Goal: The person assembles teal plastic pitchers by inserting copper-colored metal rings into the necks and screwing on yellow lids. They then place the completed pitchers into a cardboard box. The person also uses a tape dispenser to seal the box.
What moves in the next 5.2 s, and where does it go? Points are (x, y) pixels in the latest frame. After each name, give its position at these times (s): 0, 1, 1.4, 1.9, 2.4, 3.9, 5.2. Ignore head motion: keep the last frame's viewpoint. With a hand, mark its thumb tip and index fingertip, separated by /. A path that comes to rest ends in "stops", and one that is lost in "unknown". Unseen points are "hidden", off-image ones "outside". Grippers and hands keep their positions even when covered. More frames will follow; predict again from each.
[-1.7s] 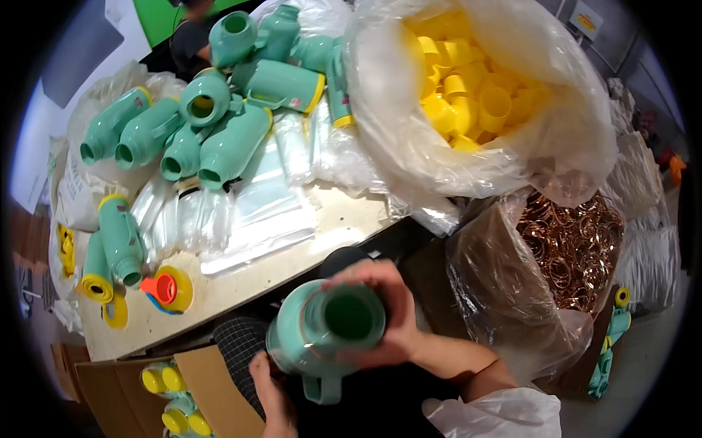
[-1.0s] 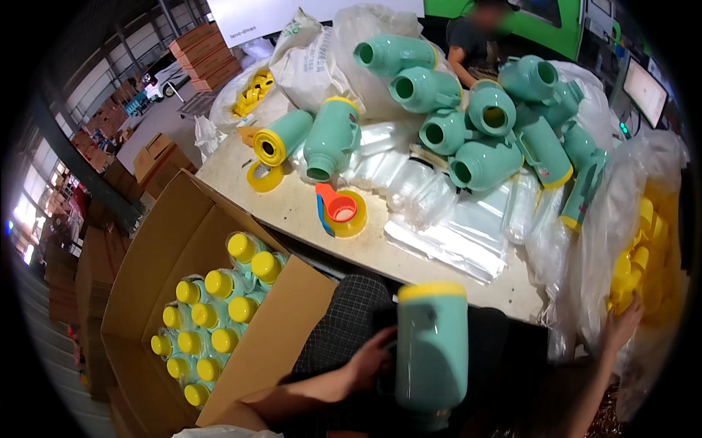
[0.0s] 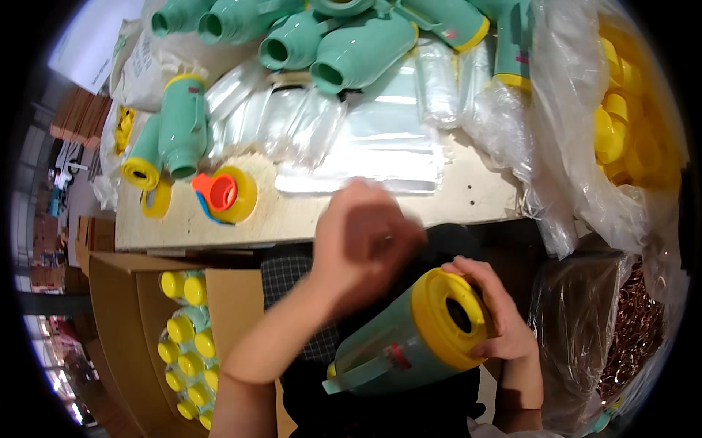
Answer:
teal plastic pitcher: (408, 337) (397, 334) (389, 317) (166, 339) (155, 358) (162, 323) (162, 323)
yellow lid: hidden hidden hidden (221, 418) hidden (198, 268) hidden
copper ring: hidden hidden hidden (193, 400) (144, 409) hidden hidden
clear plastic bag: (367, 148) (451, 177) (425, 297) (160, 326) (156, 347) (161, 312) (161, 312)
teal plastic pitcher: (183, 124) (183, 124) (183, 124) (183, 124) (183, 124) (183, 124) (170, 184)
left hand: (406, 242)/(396, 234) (375, 263)/(376, 258) (345, 365)/(317, 323) (196, 376)/(189, 371) (174, 407)/(176, 395) (200, 271)/(200, 270) (149, 337)/(117, 312)
right hand: (467, 351)/(457, 261) (509, 210)/(512, 218) (437, 341)/(449, 312) (221, 424)/(189, 388) (197, 428)/(165, 413) (340, 261)/(335, 257) (273, 195)/(278, 138)

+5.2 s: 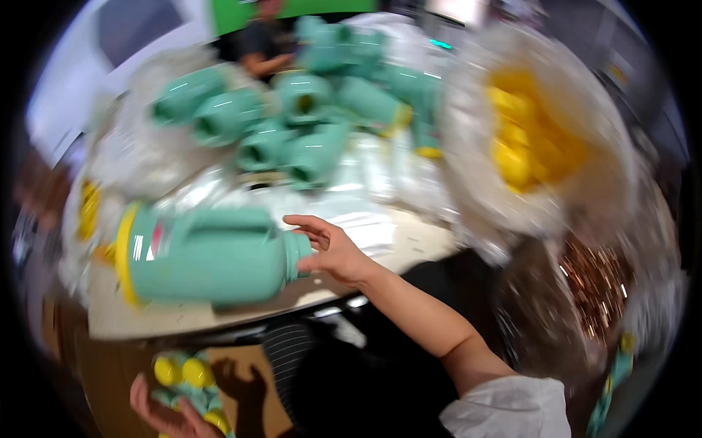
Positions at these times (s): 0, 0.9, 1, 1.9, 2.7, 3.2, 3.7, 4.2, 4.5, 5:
teal plastic pitcher: (208, 255) (376, 371) (378, 370) (378, 377) (382, 379) (381, 377) (345, 346) (342, 304) (321, 316) (423, 345)
copper ring: hidden hidden hidden (362, 340) (378, 365) (373, 354) (385, 379) (398, 320) (382, 356) hidden
yellow lid: hidden hidden hidden hidden hidden hidden hidden (516, 165) (403, 361) hidden
left hand: (184, 398)/(143, 376) (369, 319)/(367, 301) (364, 319)/(363, 304) (360, 351)/(349, 315) (352, 366)/(352, 337) (338, 344)/(341, 332) (346, 373)/(341, 353) (348, 348)/(334, 329) (323, 376)/(300, 344) (397, 326)/(391, 321)
right hand: (295, 264)/(286, 223) (557, 272)/(556, 277) (556, 275)/(560, 278) (379, 330)/(393, 327) (399, 341)/(393, 329) (386, 346)/(373, 317) (480, 222)/(480, 207) (509, 181)/(528, 162) (422, 374)/(422, 344) (449, 337)/(418, 299)

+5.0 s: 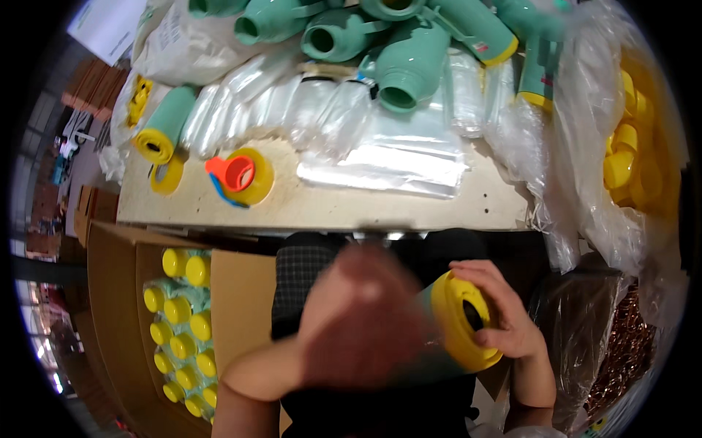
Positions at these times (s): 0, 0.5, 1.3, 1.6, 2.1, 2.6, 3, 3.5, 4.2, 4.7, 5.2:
teal plastic pitcher: (439, 326) (418, 324) (418, 324) (409, 319) (155, 304) (156, 270) (156, 270) (156, 270) (156, 270) hidden hidden
yellow lid: hidden hidden hidden hidden (252, 338) (148, 264) (148, 264) (148, 264) (148, 264) hidden hidden
clear plastic bag: (386, 153) (405, 152) (475, 231) (455, 285) (144, 304) (153, 264) (153, 264) (153, 264) (153, 264) hidden hidden
cardboard box of pitchers: (178, 326) (178, 326) (178, 326) (178, 326) (178, 326) (178, 326) (176, 361) (152, 395) (156, 372) (193, 366) (183, 363)
left hand: (412, 307)/(406, 299) (383, 152)/(393, 164) (398, 267)/(400, 251) (372, 352)/(352, 298) (200, 351)/(189, 338) (261, 327)/(238, 307) (249, 375)/(235, 358) (225, 378)/(219, 375) (96, 295)/(92, 292) (165, 411)/(160, 414) (205, 433)/(198, 431)
right hand: (470, 341)/(457, 273) (430, 228)/(436, 215) (525, 212)/(527, 223) (469, 328)/(463, 310) (240, 393)/(206, 346) (436, 321)/(447, 294) unknown

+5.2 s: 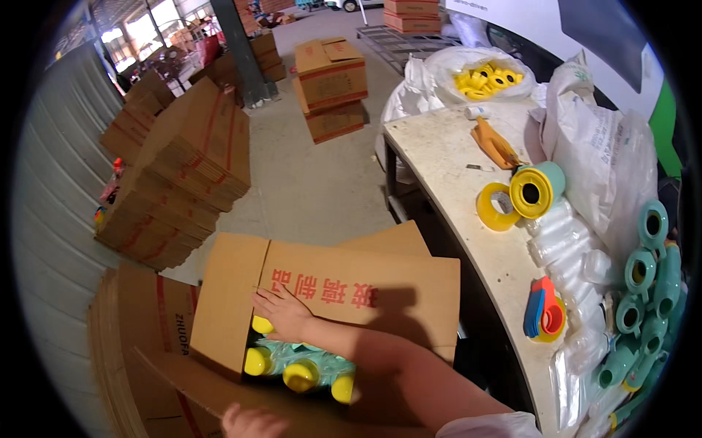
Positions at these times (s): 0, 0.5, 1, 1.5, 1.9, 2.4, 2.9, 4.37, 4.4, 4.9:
cardboard box of pitchers: (318, 334) (323, 349) (346, 364) (315, 356) (307, 335) (313, 305) (222, 125) (252, 137) stops
empty cardboard box: hidden hidden hidden hidden hidden hidden hidden (94, 274) (95, 267) (129, 180)
left hand: (277, 425)/(262, 410) (410, 434)/(394, 431) (396, 384)/(386, 378) (439, 359)/(436, 338) (292, 332)/(260, 315) (214, 239)/(209, 257) (196, 220)/(183, 191) (52, 279)/(58, 260) (52, 269)/(59, 250) (68, 190)/(78, 160)
right hand: (271, 338)/(255, 303) (348, 405)/(357, 395) (442, 423)/(461, 410) (430, 432)/(444, 430) (388, 405)/(386, 376) (424, 318)/(406, 320) (286, 200)/(283, 203) (186, 157)/(199, 138) (207, 157)/(225, 122) (380, 109)/(389, 117)

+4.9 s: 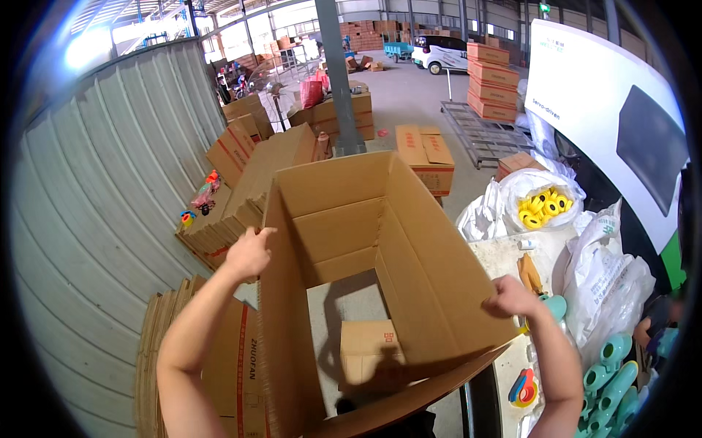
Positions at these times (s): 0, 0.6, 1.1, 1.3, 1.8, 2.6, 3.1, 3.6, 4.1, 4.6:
empty cardboard box: (367, 296) (400, 326) (394, 340) (401, 344) (391, 364) (390, 365) (381, 361) (394, 370) (381, 380) (367, 372)
red and blue tape dispenser: (523, 389) (523, 389) (523, 389) (523, 389) (523, 389) (407, 360) (401, 359) (347, 316) (510, 383) (527, 377)
left hand: (266, 256)/(274, 233) (326, 387)/(330, 376) (363, 355)/(352, 332) (364, 380)/(369, 370) (382, 372)/(395, 341) (376, 361)/(378, 351) (363, 341)/(366, 345) (304, 322)/(295, 320) (315, 295)/(304, 296) (295, 295)/(281, 302)
right hand: (486, 305)/(487, 301) (534, 354)/(548, 337) (415, 364)/(430, 346) (427, 349)/(441, 328) (500, 370)/(503, 364) (419, 372)/(424, 368) (412, 365)/(416, 355) (353, 331)/(351, 317) (511, 405)/(507, 379) (512, 391)/(524, 374)

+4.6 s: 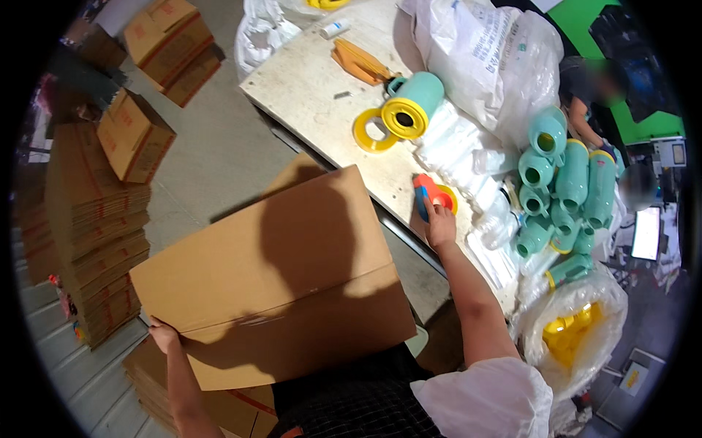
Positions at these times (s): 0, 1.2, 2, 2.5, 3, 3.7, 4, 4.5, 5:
empty cardboard box: (274, 287) (254, 220) stops
large translucent plastic sack: (521, 71) (521, 71) (521, 71) (521, 71) (521, 71) (521, 71) (521, 71) (529, 64) (491, 67)
left hand: (154, 318)/(158, 329) (230, 353)/(240, 346) (273, 400)/(267, 397) (262, 403)/(252, 394) (259, 346)/(253, 337) (368, 251)/(359, 228) (482, 147)/(488, 122) (540, 91)/(549, 76) (464, 64)/(457, 60)
right hand: (426, 220)/(426, 195) (312, 289)/(316, 271) (367, 355)/(368, 351) (381, 375)/(379, 372) (393, 366)/(390, 361) (451, 303)/(455, 287) (496, 262)/(510, 247) (514, 165)/(498, 160) (513, 197)/(501, 183)

